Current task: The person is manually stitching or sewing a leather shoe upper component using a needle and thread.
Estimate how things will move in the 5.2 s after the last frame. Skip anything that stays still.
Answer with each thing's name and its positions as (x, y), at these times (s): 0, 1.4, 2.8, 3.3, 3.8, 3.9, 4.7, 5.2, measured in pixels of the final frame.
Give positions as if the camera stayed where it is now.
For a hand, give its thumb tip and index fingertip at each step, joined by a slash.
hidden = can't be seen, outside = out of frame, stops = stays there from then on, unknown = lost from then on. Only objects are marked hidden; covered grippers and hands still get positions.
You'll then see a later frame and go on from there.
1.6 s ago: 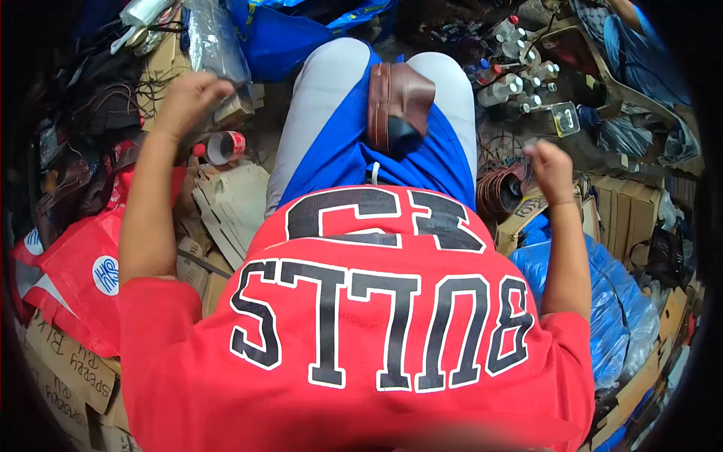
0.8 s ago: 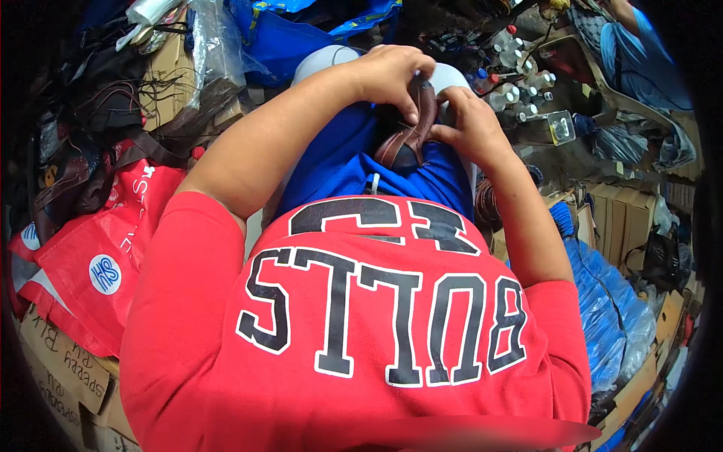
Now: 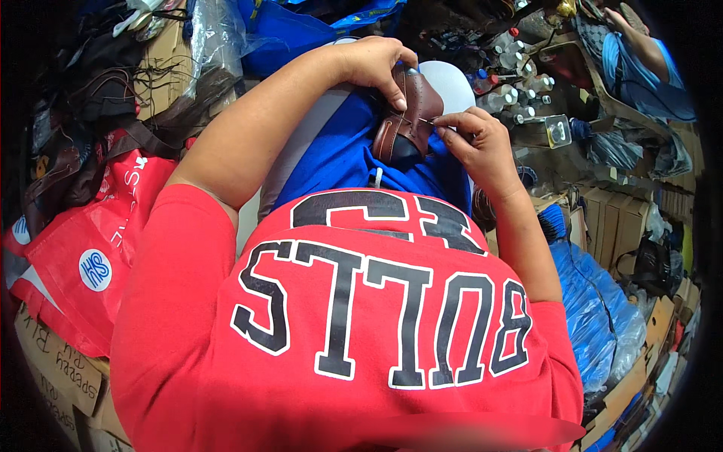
metal sewing needle: (427, 121) (422, 121) (408, 117) stops
left hand: (395, 106)/(409, 69) (397, 110)/(408, 72) (373, 105)/(385, 102) (383, 113)/(396, 111) (370, 110)/(386, 107) (380, 105)/(393, 104) (369, 112)/(385, 111) (382, 110)/(394, 107)
right hand: (444, 132)/(441, 122) (439, 128)/(436, 124) (441, 129)/(422, 117) (436, 129)/(421, 116) (431, 130)/(416, 117) (428, 128)/(416, 115) (433, 127)/(419, 121) (427, 126)/(416, 115)

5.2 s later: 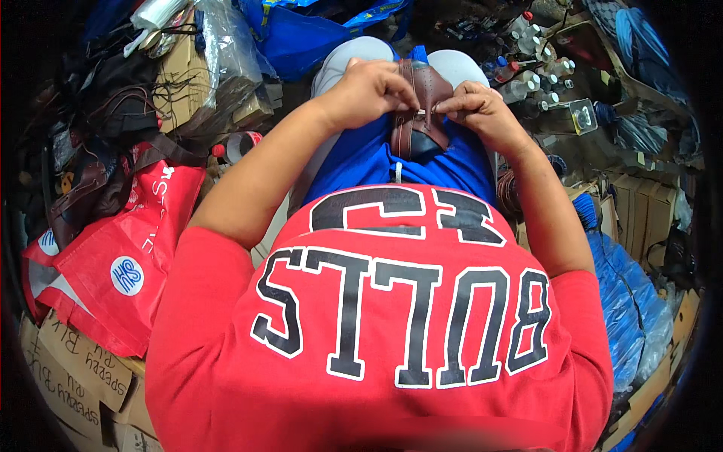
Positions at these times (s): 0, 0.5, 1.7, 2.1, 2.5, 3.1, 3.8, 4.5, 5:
metal sewing needle: (429, 113) (418, 109) hidden (296, 89) hidden hidden hidden hidden hidden
metal sewing needle: (420, 111) (431, 111) hidden (518, 117) (498, 118) (463, 121) (436, 106) stops
left hand: (404, 105)/(415, 102) (399, 113)/(410, 103) (399, 110)/(411, 107) (286, 85)/(288, 84) (284, 28)/(294, 38) (398, 82)/(407, 49) (410, 91)/(425, 54) (421, 98)/(426, 61) (419, 100)/(423, 63)
right hand: (450, 120)/(437, 109) (446, 121)/(436, 106) (453, 116)/(443, 113) (527, 120)/(526, 120) (550, 74)/(537, 77) (484, 127)/(478, 118) (453, 114)/(449, 104) (451, 120)/(449, 111) (450, 121)/(450, 111)

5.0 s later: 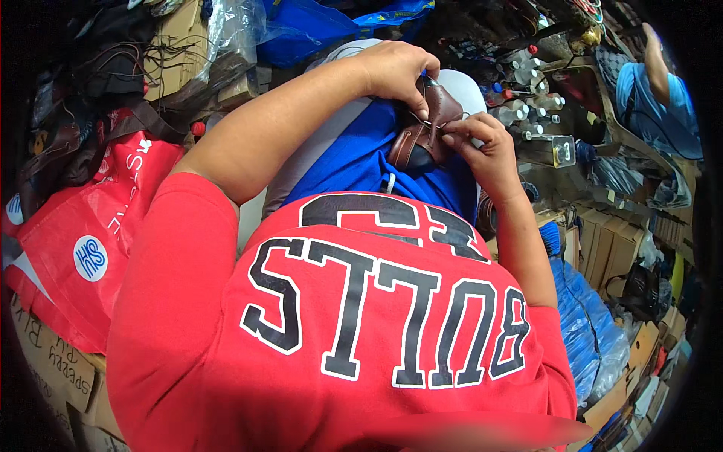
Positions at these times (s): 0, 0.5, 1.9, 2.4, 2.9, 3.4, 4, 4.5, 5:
metal sewing needle: hidden hidden (417, 113) (423, 120) (442, 126) (435, 124) hidden hidden (448, 140)
metal sewing needle: (435, 127) (420, 105) (428, 118) (413, 117) (410, 112) (404, 114) hidden hidden hidden
left hand: (417, 113)/(428, 77) (387, 91)/(414, 83) (392, 108)/(408, 105) (406, 121)/(411, 111) (390, 112)/(389, 102) (365, 100)/(377, 102) (281, 3)/(287, 7) (412, 86)/(430, 56) (421, 110)/(434, 82)
right hand: (445, 140)/(447, 130) (449, 144)/(439, 131) (442, 137)/(435, 123) (427, 129)/(429, 119) (450, 137)/(453, 131) (466, 136)/(456, 131) (566, 117)/(555, 122) (461, 112)/(473, 88) (470, 149)/(464, 139)

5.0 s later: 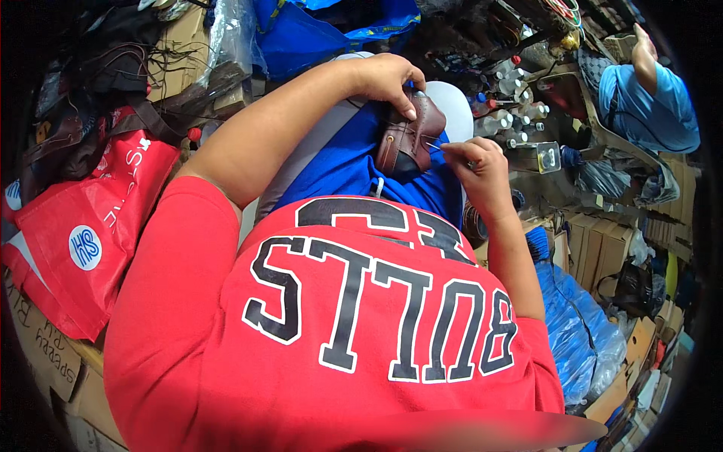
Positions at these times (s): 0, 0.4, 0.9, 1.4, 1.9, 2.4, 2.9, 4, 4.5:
metal sewing needle: (434, 146) (430, 131) (427, 134) (427, 134) (415, 125) (412, 125) (415, 127) (418, 130) (413, 128)
left hand: (408, 118)/(421, 92) (409, 118)/(421, 92) (408, 117)/(420, 91) (412, 122)/(419, 91) (398, 95)/(414, 77) (388, 109)/(395, 107) (385, 111)/(396, 114) (388, 119)/(395, 119) (392, 111)/(402, 110)
right hand: (454, 154)/(449, 144) (444, 144)/(442, 137) (442, 143)/(436, 133) (442, 148)/(435, 135) (430, 144)/(431, 133) (434, 138)/(428, 130) (433, 140)/(427, 132) (430, 141)/(425, 132) (426, 136)/(421, 129)

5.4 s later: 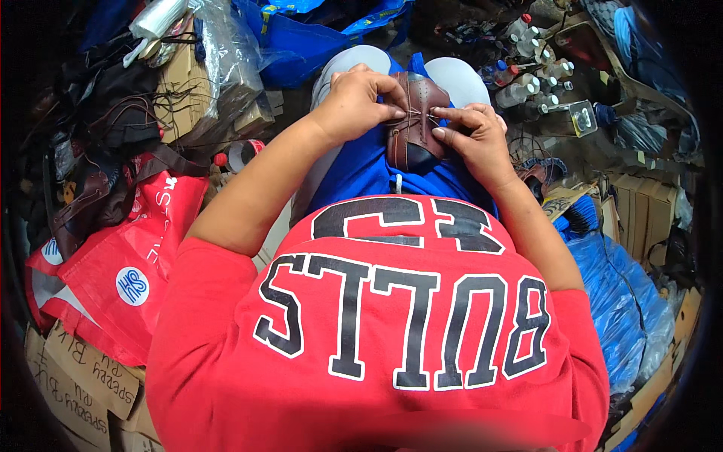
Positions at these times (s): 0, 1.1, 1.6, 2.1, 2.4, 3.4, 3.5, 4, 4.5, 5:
brown leather shoe upper: (416, 120) (419, 120) (418, 121) (419, 118) (418, 115) (418, 115) (418, 115) (429, 126) stops
metal sewing needle: (432, 118) hidden hidden hidden hidden hidden hidden hidden (459, 130) (454, 120)
dark sewing thread: hidden hidden hidden hidden (389, 102) (374, 95) (372, 94) hidden hidden hidden
left hand: (398, 112)/(399, 104) (405, 111)/(414, 102) (385, 119)/(396, 119) (393, 114)/(397, 113) (316, 94)/(327, 93) (300, 82)/(298, 76) (338, 73)/(346, 55) (426, 108)/(436, 77) (422, 107)/(429, 77) (423, 107)/(428, 76)
right hand: (436, 136)/(436, 115) (453, 119)/(447, 112) (461, 126)/(450, 120) (455, 120)/(448, 115) (506, 133)/(502, 130) (524, 136)/(527, 129) (506, 115)/(503, 95) (453, 117)/(458, 99) (476, 139)/(470, 128) (468, 124)/(465, 115)

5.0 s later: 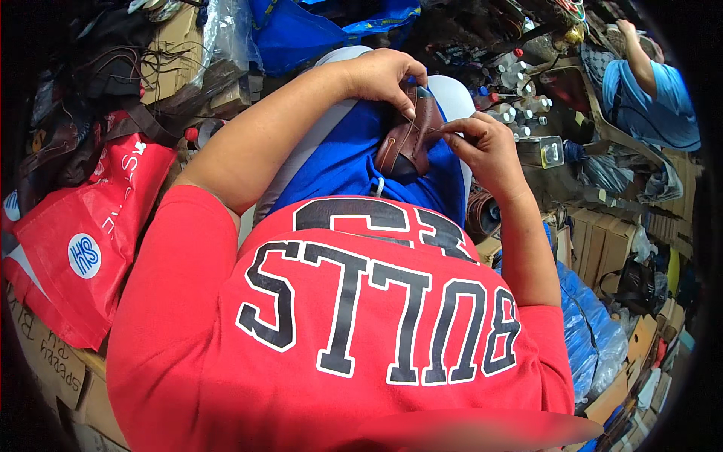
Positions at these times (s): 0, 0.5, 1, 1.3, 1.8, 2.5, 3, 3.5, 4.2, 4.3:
metal sewing needle: (436, 132) (433, 128) (431, 129) (421, 126) (411, 123) (415, 125) (413, 125) (416, 123) (402, 118) (403, 121)
left hand: (407, 116)/(418, 88) (409, 116)/(420, 87) (414, 117)/(418, 86) (412, 114)/(419, 79) (324, 80)/(340, 70) (382, 115)/(393, 112) (372, 119)/(391, 117) (378, 112)/(397, 112) (397, 120)/(398, 112) (391, 118)/(392, 111)
right hand: (449, 138)/(447, 130) (443, 136)/(438, 128) (442, 140)/(440, 131) (431, 136)/(436, 131) (434, 149)/(425, 129) (440, 135)/(425, 124) (434, 140)/(422, 126) (430, 138)/(423, 121) (415, 126)/(416, 124) (418, 128)/(424, 125)

